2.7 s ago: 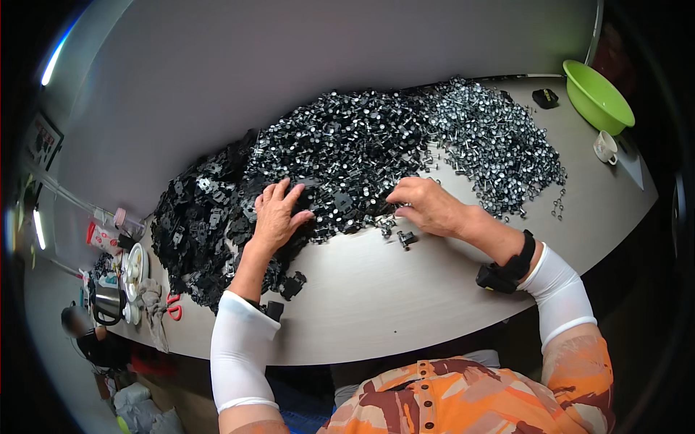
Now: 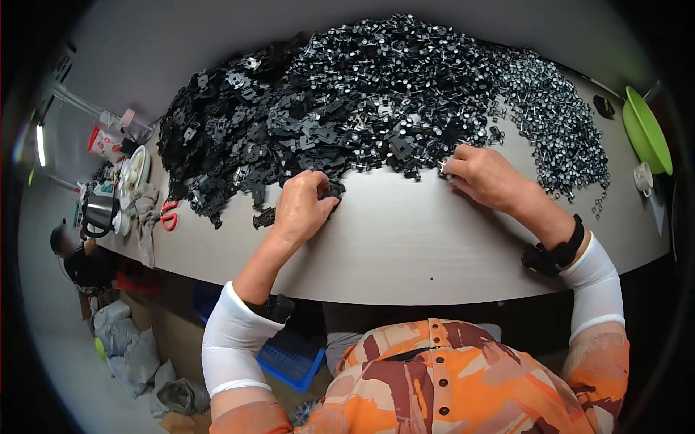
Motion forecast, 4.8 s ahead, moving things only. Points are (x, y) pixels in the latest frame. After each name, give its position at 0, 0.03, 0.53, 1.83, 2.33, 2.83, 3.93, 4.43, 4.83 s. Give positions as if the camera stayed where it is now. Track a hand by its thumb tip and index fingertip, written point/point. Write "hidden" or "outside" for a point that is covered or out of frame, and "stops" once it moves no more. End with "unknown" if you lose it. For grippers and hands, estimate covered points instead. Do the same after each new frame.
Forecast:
black plastic toy car chassis: (330, 191) (333, 192) (375, 171) (399, 159) (403, 154) (407, 161) (366, 131) (361, 137) (353, 133)
black plastic toy car chassis: (402, 148) (402, 148) (402, 148) (402, 148) (402, 148) (402, 148) (402, 148) (411, 159) (394, 185)
metal axle with wheels: hidden hidden hidden (444, 151) (421, 150) (418, 161) hidden hidden hidden
left hand: (333, 197)/(321, 187) (332, 195)/(323, 187) (371, 159)/(374, 152) (396, 154)/(398, 151) (396, 155)/(399, 153) (397, 155)/(398, 157) (361, 131)/(367, 115) (351, 130)/(361, 122) (348, 129)/(356, 120)
right hand: (457, 185)/(456, 174) (456, 183)/(454, 173) (437, 147)/(432, 141) (451, 155)/(452, 152) (427, 155)/(424, 134) (418, 166)/(416, 146) (422, 131)/(424, 122) (423, 171)/(412, 147) (419, 148)/(420, 141)

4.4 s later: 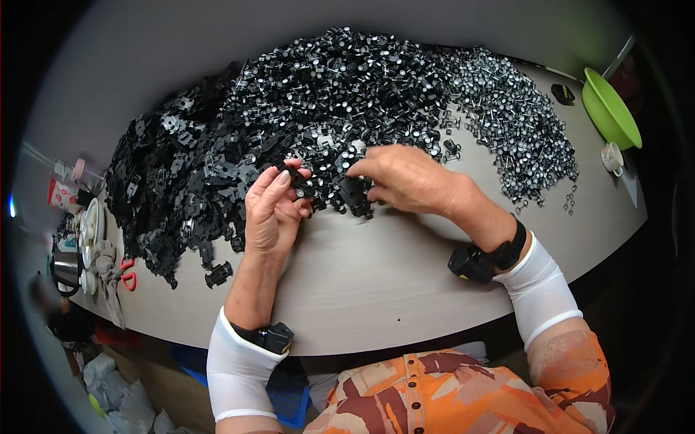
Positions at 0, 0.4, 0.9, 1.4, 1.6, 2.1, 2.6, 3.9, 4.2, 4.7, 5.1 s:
black plastic toy car chassis: (296, 180) (284, 177) (275, 168) (280, 172) (286, 171) (307, 181) (296, 181) (327, 189) (326, 189) (330, 190) (325, 196)
black plastic toy car chassis: (354, 195) (339, 228) (321, 267) stops
small black gearbox with wheels: hidden (358, 210) (340, 205) (360, 208) (357, 213) (346, 167) (358, 219) (333, 187) (330, 187) hidden hidden
left hand: (284, 174)/(294, 162) (281, 174)/(289, 161) (274, 169)/(279, 153) (280, 170)/(286, 156) (291, 176)/(292, 154) (305, 193)/(307, 162) (291, 180)/(297, 160) (334, 208)/(320, 164) (334, 208)/(322, 165) (329, 197)/(332, 173) (325, 192)/(325, 185)
right hand: (371, 204)/(355, 179) (362, 181)/(363, 173) (340, 199)/(342, 191) (373, 210)/(368, 200) (367, 212)/(362, 204) (351, 166)/(346, 167) (356, 207)/(353, 207) (346, 195)/(353, 193) (348, 198)/(356, 197) (340, 199)/(343, 181) (341, 203)/(342, 197)

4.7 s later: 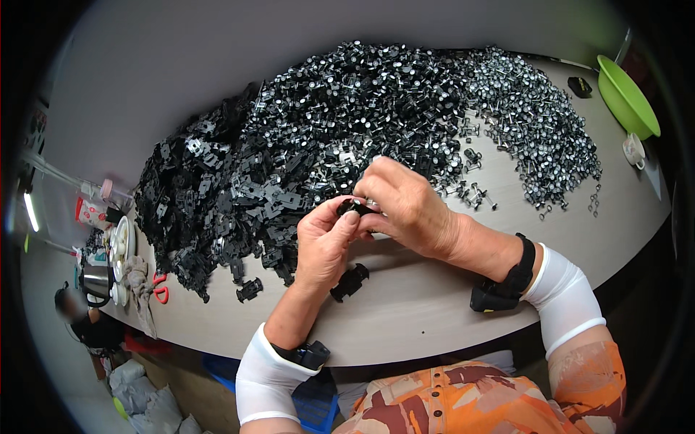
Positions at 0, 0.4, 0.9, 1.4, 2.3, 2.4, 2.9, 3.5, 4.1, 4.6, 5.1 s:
black plastic toy car chassis: (354, 209) (350, 215) (399, 272) stops
black plastic toy car chassis: (350, 282) (350, 282) (356, 269) (324, 205) (324, 221) (310, 212) (313, 209) (337, 218) (341, 218) (334, 221) (341, 219)
small black gearbox with wheels: hidden hidden hidden hidden (359, 220) (355, 222) (378, 238) (341, 208) hidden hidden hidden
left hand: (354, 215)/(357, 191) (351, 211)/(350, 203) (357, 280)/(346, 259) (332, 219)/(323, 187) (319, 222)/(327, 201) (304, 207)/(308, 191) (309, 207)/(312, 184) (338, 225)/(326, 185) (349, 229)/(342, 193) (320, 213)/(326, 204) (335, 211)/(329, 210)
right hand: (366, 216)/(367, 200) (367, 220)/(368, 214) (390, 244)/(382, 233) (347, 198)/(347, 200) (361, 209)/(360, 209) (362, 211)/(360, 210) (394, 229)/(389, 222) (354, 209)/(362, 201) (349, 222)/(362, 214) (420, 211)/(425, 203) (429, 211)/(437, 209)

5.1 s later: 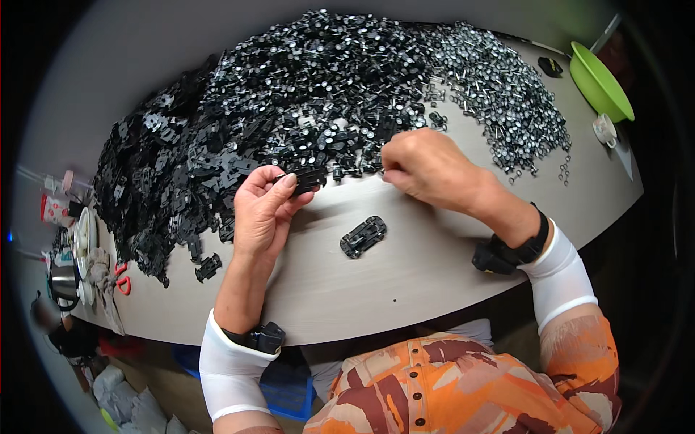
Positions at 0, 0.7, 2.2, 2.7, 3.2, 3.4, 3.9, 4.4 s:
black plastic toy car chassis: (299, 181) (297, 174) (317, 238) stops
black plastic toy car chassis: hidden hidden hidden (263, 186) (264, 184) (278, 182) (291, 180) (296, 188)
metal axle with wheels: (381, 174) (308, 171) hidden hidden hidden hidden hidden hidden
left hand: (293, 175)/(287, 175) (283, 174)/(281, 170) (254, 204)/(250, 183) (261, 199)/(252, 177) (253, 180)/(257, 183) (265, 183)/(271, 189) (287, 184)/(290, 173) (292, 185)/(296, 181)
right hand: (393, 174)/(402, 171) (318, 180)/(306, 160) (340, 156)/(340, 154) (299, 174)/(296, 168) (298, 156)/(295, 150) (291, 168)/(291, 170) (301, 167)/(305, 171) (404, 169)/(407, 165)

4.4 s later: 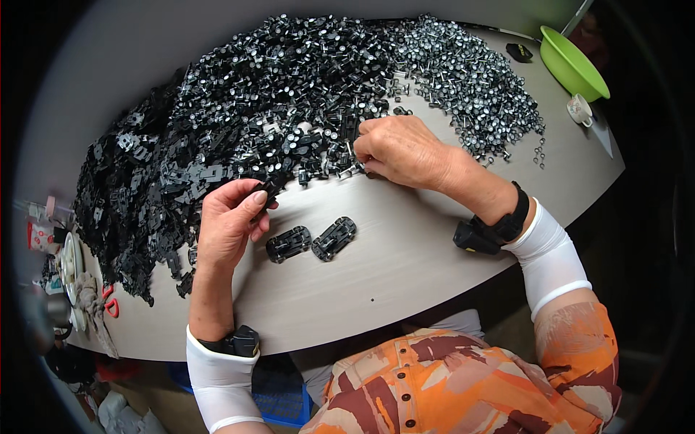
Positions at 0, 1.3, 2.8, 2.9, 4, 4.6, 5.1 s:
black plastic toy car chassis: (266, 194) (283, 195) (265, 183) (263, 184) (263, 187) (272, 190) (317, 244)
small black gearbox with wheels: hidden hidden (366, 181) (366, 182) (263, 190) hidden hidden
metal axle with wheels: (354, 158) (289, 187) hidden hidden hidden hidden hidden
left hand: (262, 192)/(266, 187) (275, 195)/(283, 188) (263, 187)/(263, 159) (263, 187)/(261, 158) (289, 200)/(268, 157) (265, 186)/(267, 172) (227, 228)/(216, 211)
right hand: (373, 166)/(376, 162) (302, 191)/(273, 171) (371, 174)/(382, 168) (371, 174)/(380, 167) (275, 191)/(282, 187) (290, 185)/(292, 180) (312, 181)/(308, 174)

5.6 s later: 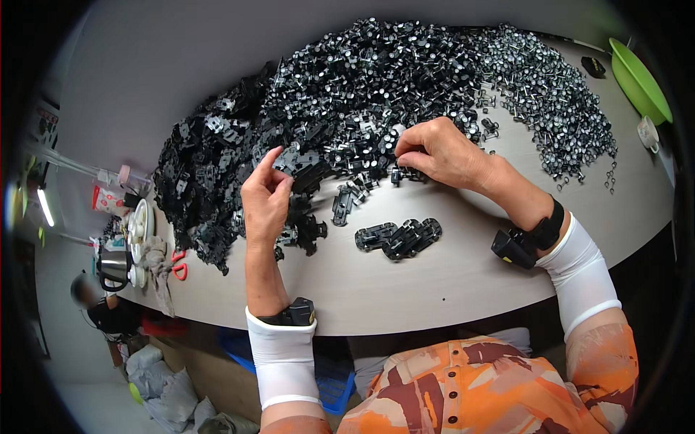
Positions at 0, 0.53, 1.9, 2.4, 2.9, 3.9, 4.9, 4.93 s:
black plastic toy car chassis: (296, 162) (359, 183) (374, 191) (378, 197) (329, 165) (363, 183) (348, 172) (347, 171)
small black gearbox with wheels: hidden hidden hidden hidden (395, 154) (388, 174) hidden hidden
left hand: (288, 181)/(284, 153) (321, 166)/(335, 160) (367, 194)/(372, 186) (368, 193)/(377, 185) (330, 169)/(329, 150) (364, 184)/(365, 164) (348, 180)/(348, 154) (348, 180)/(348, 154)
right hand: (401, 157)/(399, 154) (381, 174)/(383, 177) (397, 196)/(383, 175) (390, 202)/(375, 173) (407, 164)/(400, 150) (399, 165)/(397, 167) (404, 210)/(405, 203) (406, 207)/(407, 201)

